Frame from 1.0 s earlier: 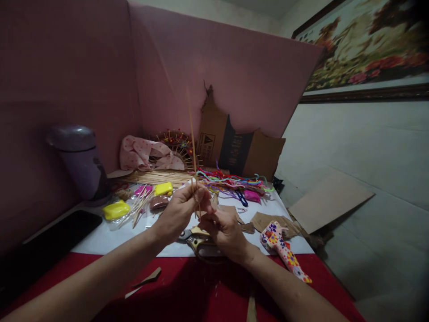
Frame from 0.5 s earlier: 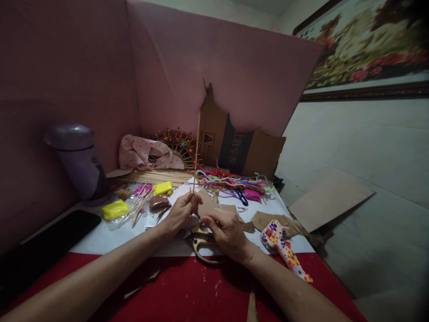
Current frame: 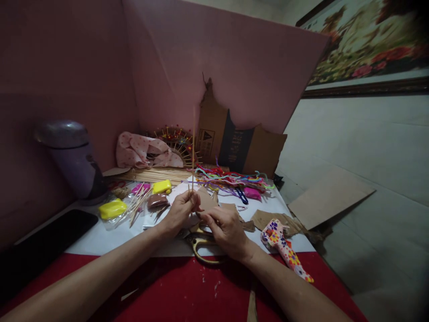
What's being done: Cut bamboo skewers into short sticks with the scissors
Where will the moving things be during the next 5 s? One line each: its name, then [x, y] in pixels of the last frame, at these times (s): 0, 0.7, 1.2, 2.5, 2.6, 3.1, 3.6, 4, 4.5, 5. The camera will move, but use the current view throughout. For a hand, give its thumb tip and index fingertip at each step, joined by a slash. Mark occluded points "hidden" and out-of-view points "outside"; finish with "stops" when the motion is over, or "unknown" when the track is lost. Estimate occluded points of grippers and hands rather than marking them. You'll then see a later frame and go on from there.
long bamboo skewer: [193, 161] [174, 164] [176, 169] [180, 188] [179, 186] [182, 188] [192, 176] [195, 175] [184, 171] [156, 150]
gold-handled scissors: [198, 239] [198, 239] [198, 239] [198, 239] [198, 239] [198, 239] [198, 239] [198, 239] [195, 239] [204, 209]
short bamboo stick: [189, 194] [194, 205] [194, 213] [192, 220] [191, 219] [192, 224] [195, 219] [193, 222] [183, 220] [161, 198]
left hand: [203, 193]/[199, 204] [199, 195]/[203, 198] [193, 191]/[197, 198] [189, 192]/[194, 196] [188, 191]/[192, 195] [191, 193]/[195, 200] [200, 199]/[205, 208] [199, 200]/[202, 209] [190, 192]/[192, 198] [166, 173]/[167, 177]
right hand: [203, 216]/[201, 222] [198, 221]/[200, 233] [195, 227]/[197, 238] [194, 238]/[197, 239] [193, 241]/[197, 240] [191, 244]/[197, 246] [191, 232]/[196, 246] [193, 229]/[197, 244] [209, 245]/[205, 240] [206, 223]/[206, 200]

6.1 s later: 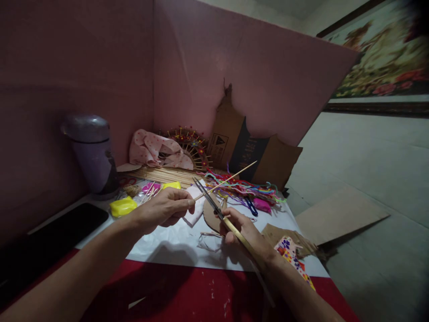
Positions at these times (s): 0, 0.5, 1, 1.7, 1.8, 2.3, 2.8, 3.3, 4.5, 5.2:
long bamboo skewer: [216, 187] [218, 188] [217, 189] [217, 189] [216, 189] [218, 185] [220, 182] [221, 183] [228, 184] [226, 184]
left hand: [199, 200]/[192, 213] [201, 202]/[195, 216] [200, 203]/[194, 215] [198, 206]/[193, 217] [198, 206]/[192, 217] [197, 202]/[192, 214] [197, 198]/[187, 212] stops
right hand: [221, 236]/[219, 222] [224, 236]/[217, 220] [220, 237]/[216, 220] [217, 241]/[215, 224] [218, 241]/[215, 224] [212, 240]/[217, 226] [211, 238]/[218, 223] [210, 242]/[218, 222] [208, 241]/[218, 224] [211, 239]/[217, 221]

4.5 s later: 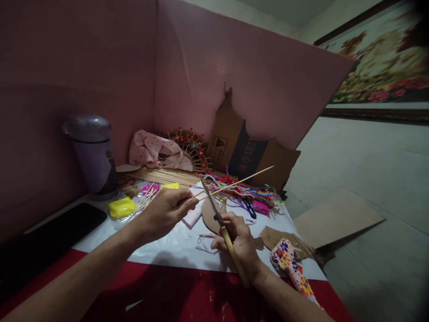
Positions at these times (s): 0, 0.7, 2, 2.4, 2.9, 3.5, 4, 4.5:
long bamboo skewer: [228, 186] [226, 186] [203, 155] [222, 177] [229, 215] [230, 223] [232, 228] [227, 226]
gold-handled scissors: [224, 230] [224, 229] [210, 236] [199, 240] [211, 244] stops
left hand: [198, 201]/[187, 213] [197, 200]/[185, 213] [183, 179]/[179, 189] [199, 195]/[188, 208] [208, 218]/[195, 223] [210, 220]/[198, 226] [205, 221]/[194, 228] [209, 223]/[190, 234]
right hand: [207, 243]/[217, 225] [211, 241]/[217, 222] [205, 253]/[209, 232] [213, 242]/[204, 234] [232, 220]/[228, 211] [226, 223]/[227, 223] [221, 225]/[225, 233] [218, 227]/[220, 234]

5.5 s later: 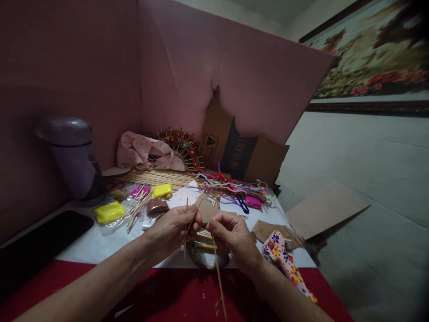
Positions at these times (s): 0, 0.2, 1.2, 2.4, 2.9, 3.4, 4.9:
long bamboo skewer: [219, 273] [216, 268] [190, 222] [186, 196] [183, 201] [186, 203] [190, 208]
short bamboo stick: [192, 221] [191, 224] [190, 237] hidden hidden hidden hidden
left hand: [201, 209]/[199, 223] [200, 210]/[199, 221] [198, 206]/[196, 215] [190, 202]/[192, 212] [186, 207]/[184, 214] [187, 212]/[186, 220] [192, 216]/[192, 224]
right hand: [209, 220]/[211, 232] [213, 218]/[215, 228] [204, 247]/[194, 246] [202, 232]/[200, 236] [202, 233]/[201, 239] [200, 235]/[200, 241] [200, 242]/[201, 245]

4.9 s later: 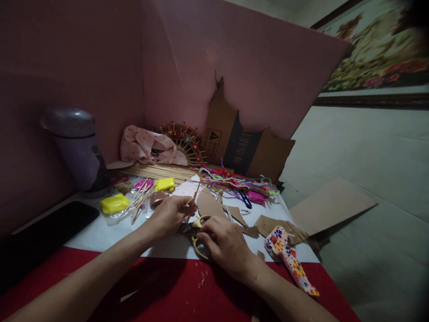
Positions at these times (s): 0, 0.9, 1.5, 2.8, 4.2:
long bamboo skewer: [192, 201] [187, 192] [190, 196] [190, 200] [191, 200]
left hand: [194, 209]/[194, 216] [197, 195]/[193, 200] [200, 197]/[193, 202] [199, 198]/[195, 208] [202, 199]/[196, 206]
right hand: [202, 234]/[203, 237] [201, 233]/[202, 237] [201, 233]/[201, 241] [204, 237]/[199, 244] [204, 237]/[200, 250]

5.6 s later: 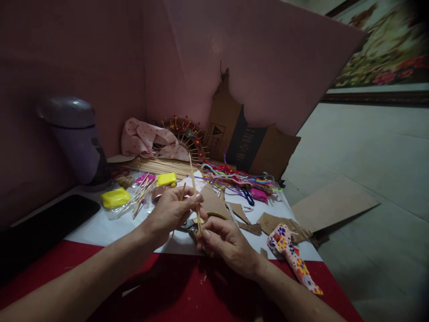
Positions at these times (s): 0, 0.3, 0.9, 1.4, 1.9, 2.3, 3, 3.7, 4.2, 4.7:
left hand: [209, 195]/[200, 201] [207, 192]/[198, 198] [204, 191]/[197, 198] [203, 191]/[196, 197] [201, 191]/[196, 199] [205, 192]/[197, 198] [203, 192]/[198, 201] [204, 192]/[199, 201] [205, 193]/[198, 203] [208, 195]/[199, 205]
right hand: [202, 232]/[201, 242] [203, 231]/[199, 240] [202, 236]/[197, 239] [210, 223]/[203, 232] [206, 224]/[202, 232] [205, 226]/[202, 233] [207, 219]/[205, 237] [207, 227]/[198, 237] [206, 224]/[199, 241] [201, 231]/[206, 241]

